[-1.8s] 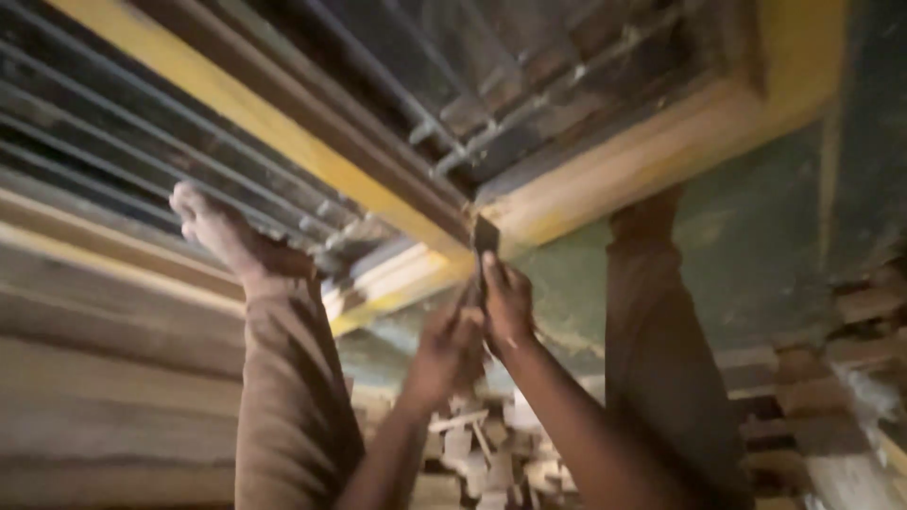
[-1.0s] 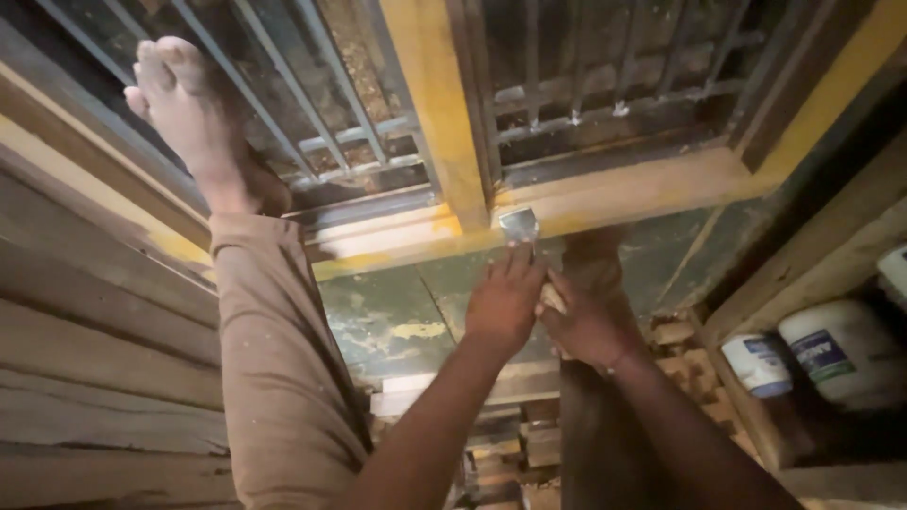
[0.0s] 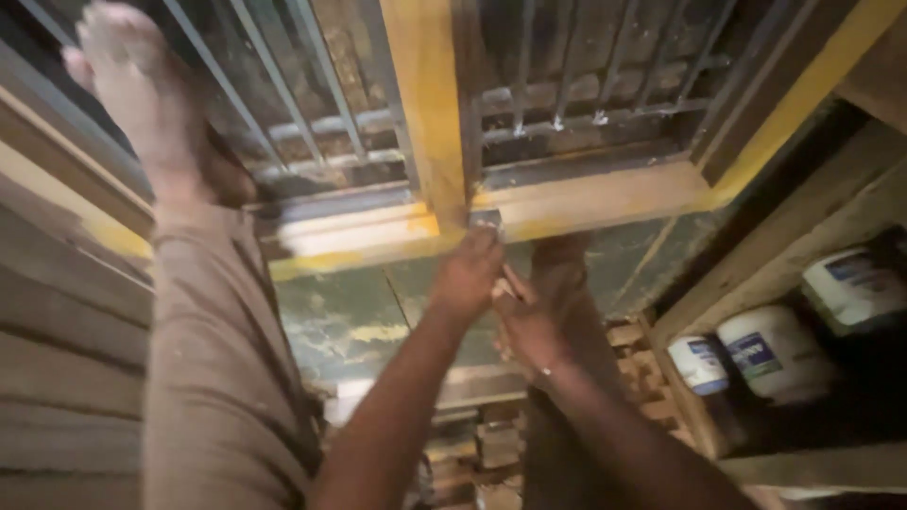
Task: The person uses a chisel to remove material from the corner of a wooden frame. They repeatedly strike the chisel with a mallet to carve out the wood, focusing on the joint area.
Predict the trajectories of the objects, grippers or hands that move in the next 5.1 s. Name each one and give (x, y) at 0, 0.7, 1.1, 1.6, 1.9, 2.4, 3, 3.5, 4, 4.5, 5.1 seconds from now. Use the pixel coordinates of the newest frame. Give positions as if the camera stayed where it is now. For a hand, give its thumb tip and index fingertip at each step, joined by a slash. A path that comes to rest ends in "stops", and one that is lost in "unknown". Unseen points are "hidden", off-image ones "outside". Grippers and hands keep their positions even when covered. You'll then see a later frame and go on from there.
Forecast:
wide-bladed chisel with wooden handle: (499, 276) (635, 187) (569, 171) (583, 158) (589, 164) (548, 170) (548, 167) (599, 158) (583, 169) (556, 167) (563, 164)
left hand: (491, 279)/(497, 251) (426, 64)/(366, 56) (430, 32)/(361, 25) (450, 38)/(379, 26) (450, 34)/(396, 34) (451, 39)/(417, 41) (451, 34)/(406, 46) (440, 31)/(400, 41) (446, 33)/(409, 42) (446, 34)/(403, 39) (444, 26)/(396, 30)
right hand: (499, 299)/(503, 277) (661, 234)/(667, 195) (616, 179)/(597, 160) (608, 181)/(585, 152) (601, 178)/(581, 152) (583, 185)/(563, 161) (577, 187)/(563, 161) (629, 176)/(609, 146) (608, 184)/(591, 153) (590, 186)/(571, 162) (592, 182)/(571, 157)

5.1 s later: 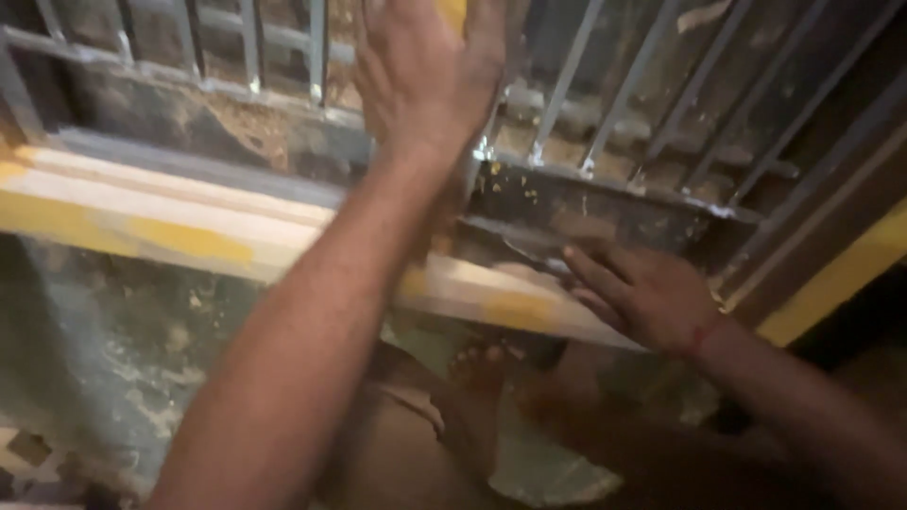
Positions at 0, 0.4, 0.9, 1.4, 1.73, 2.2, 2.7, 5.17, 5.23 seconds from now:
wide-bladed chisel with wooden handle: (556, 265) (571, 280) (560, 275) (593, 277) (580, 300) (558, 291) (567, 290) (525, 283) (518, 289)
left hand: outside outside outside outside outside/(453, 24) outside/(467, 30) outside (454, 2)/(409, 4) (451, 7)/(412, 3)
right hand: (584, 302)/(572, 258) (579, 304)/(563, 257) (572, 302)/(553, 253) (624, 332)/(608, 276) (616, 327)/(580, 287) (594, 314)/(543, 276) (606, 327)/(532, 268) (475, 277)/(487, 276) (479, 281)/(491, 282)

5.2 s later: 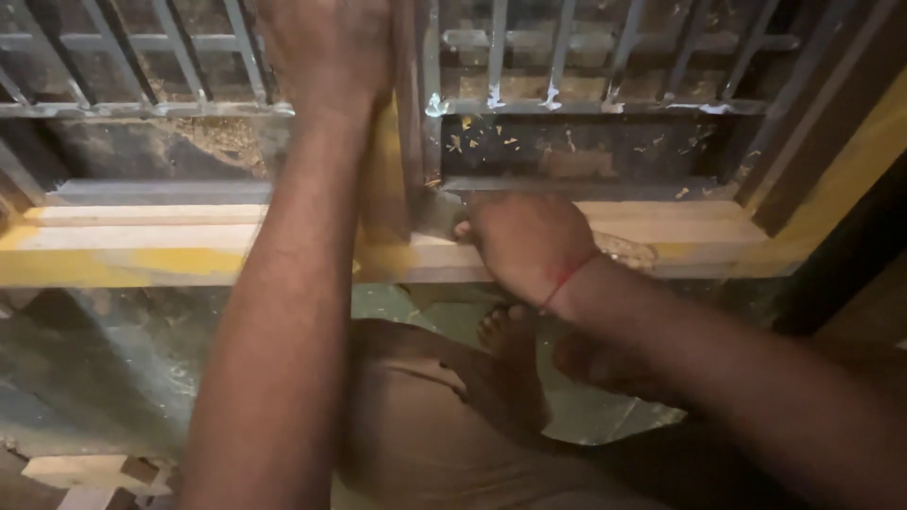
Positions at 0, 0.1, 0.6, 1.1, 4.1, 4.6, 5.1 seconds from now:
wide-bladed chisel with wooden handle: (517, 232) (511, 239) (515, 240) (539, 179) (567, 177) (520, 220) (675, 160)
left hand: outside outside outside outside outside/(379, 0) outside/(379, 10) (498, 94)/outside
right hand: (465, 240)/(478, 235) (470, 242)/(484, 240) (482, 242)/(489, 221) (544, 236)/(518, 205) (589, 215)/(573, 160) (532, 240)/(522, 197) (704, 90)/(627, 143)

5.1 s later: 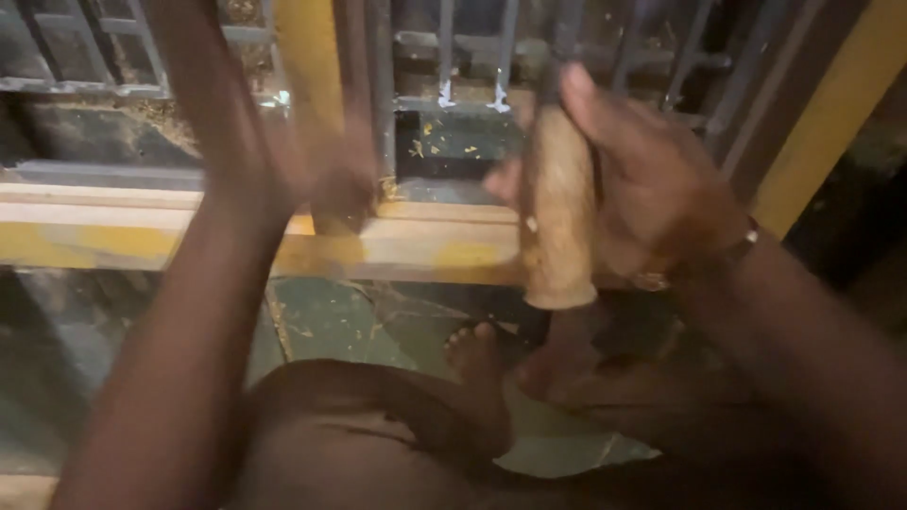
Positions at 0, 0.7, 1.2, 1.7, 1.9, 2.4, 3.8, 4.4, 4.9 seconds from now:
wide-bladed chisel with wooden handle: (558, 149) (409, 233) (436, 214) (411, 212) (393, 240) (489, 240) (814, 295) (813, 287) (677, 245)
left hand: (364, 68)/outside (418, 329)/(366, 312) (437, 299)/(389, 300) (441, 293)/(405, 299) (293, 254)/(310, 265) (405, 245)/(373, 187) outside/(891, 396) (906, 387)/(868, 373) (659, 302)/(651, 224)
right hand: (582, 77)/(512, 129) (614, 154)/(582, 125) (712, 121)/(710, 86) (789, 106)/(825, 74) (782, 100)/(826, 69) (816, 73)/(896, 40) outside outside outside

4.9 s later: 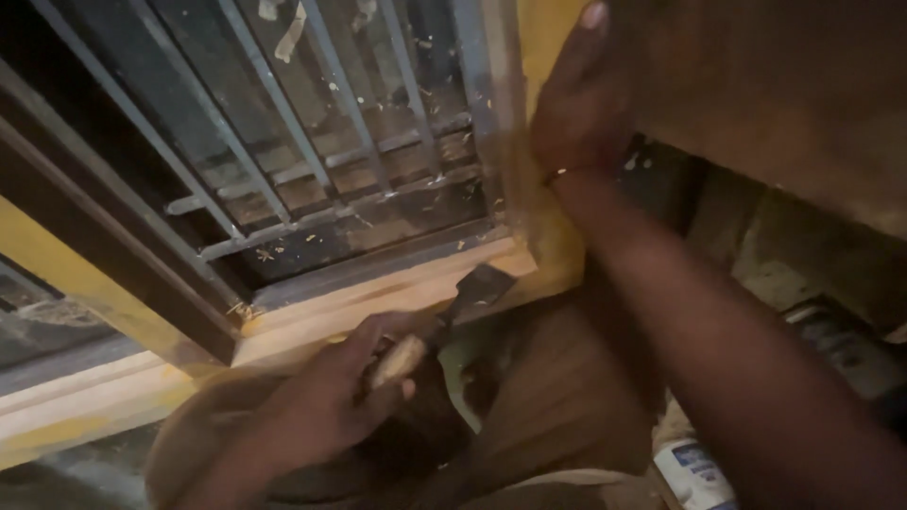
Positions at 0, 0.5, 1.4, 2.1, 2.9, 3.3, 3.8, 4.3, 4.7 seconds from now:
wide-bladed chisel with wooden handle: (429, 336) (398, 314) (405, 265) (374, 285) (409, 260) (412, 260) (390, 275) (422, 277) (403, 284)
left hand: (409, 403)/(410, 320) (379, 338)/(389, 288) (383, 300)/(388, 256) (367, 311)/(367, 271) (394, 293)/(397, 252) (413, 284)/(411, 245) (373, 306)/(409, 263) (384, 322)/(440, 272) (395, 307)/(453, 266)
right hand: (583, 25)/(573, 49) (560, 49)/(571, 63) (561, 41)/(571, 60) (566, 36)/(572, 56) (569, 27)/(567, 46) (565, 19)/(567, 43) (564, 26)/(559, 47) (578, 35)/(569, 41) (580, 40)/(571, 48)

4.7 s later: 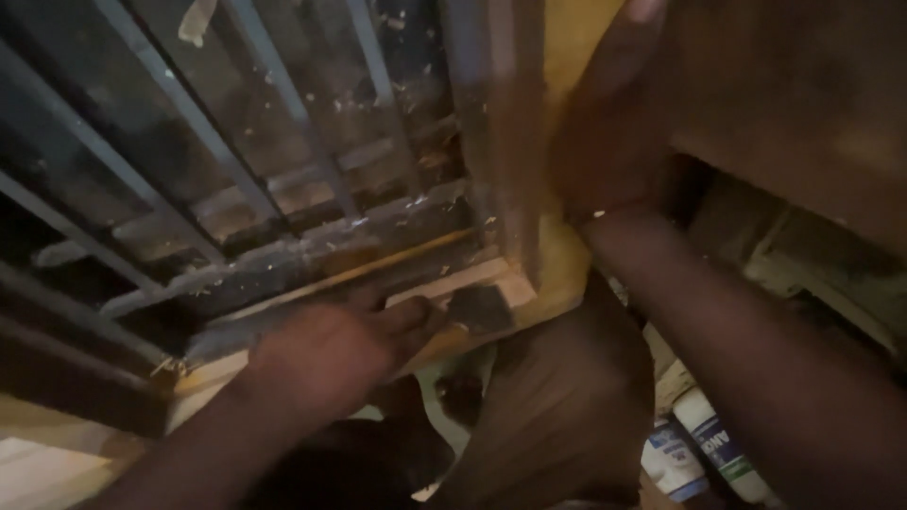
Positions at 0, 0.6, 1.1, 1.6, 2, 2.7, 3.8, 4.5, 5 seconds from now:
wide-bladed chisel with wooden handle: (404, 326) (398, 323) (428, 309) (396, 324) (398, 276) (224, 370) (280, 419) (321, 313) (308, 327)
left hand: (396, 355)/(462, 301) (393, 373)/(462, 296) (409, 347)/(461, 297) (391, 366)/(453, 295) (417, 296)/(437, 228) (234, 391)/(258, 329) (175, 491)/(204, 453) outside outside
right hand: (626, 35)/(606, 37) (630, 21)/(606, 29) (627, 28)/(605, 36) (626, 24)/(605, 33) (605, 35)/(604, 36) (584, 17)/(592, 15) (409, 421)/(366, 345) (373, 327)/(305, 312) (366, 329)/(299, 316)

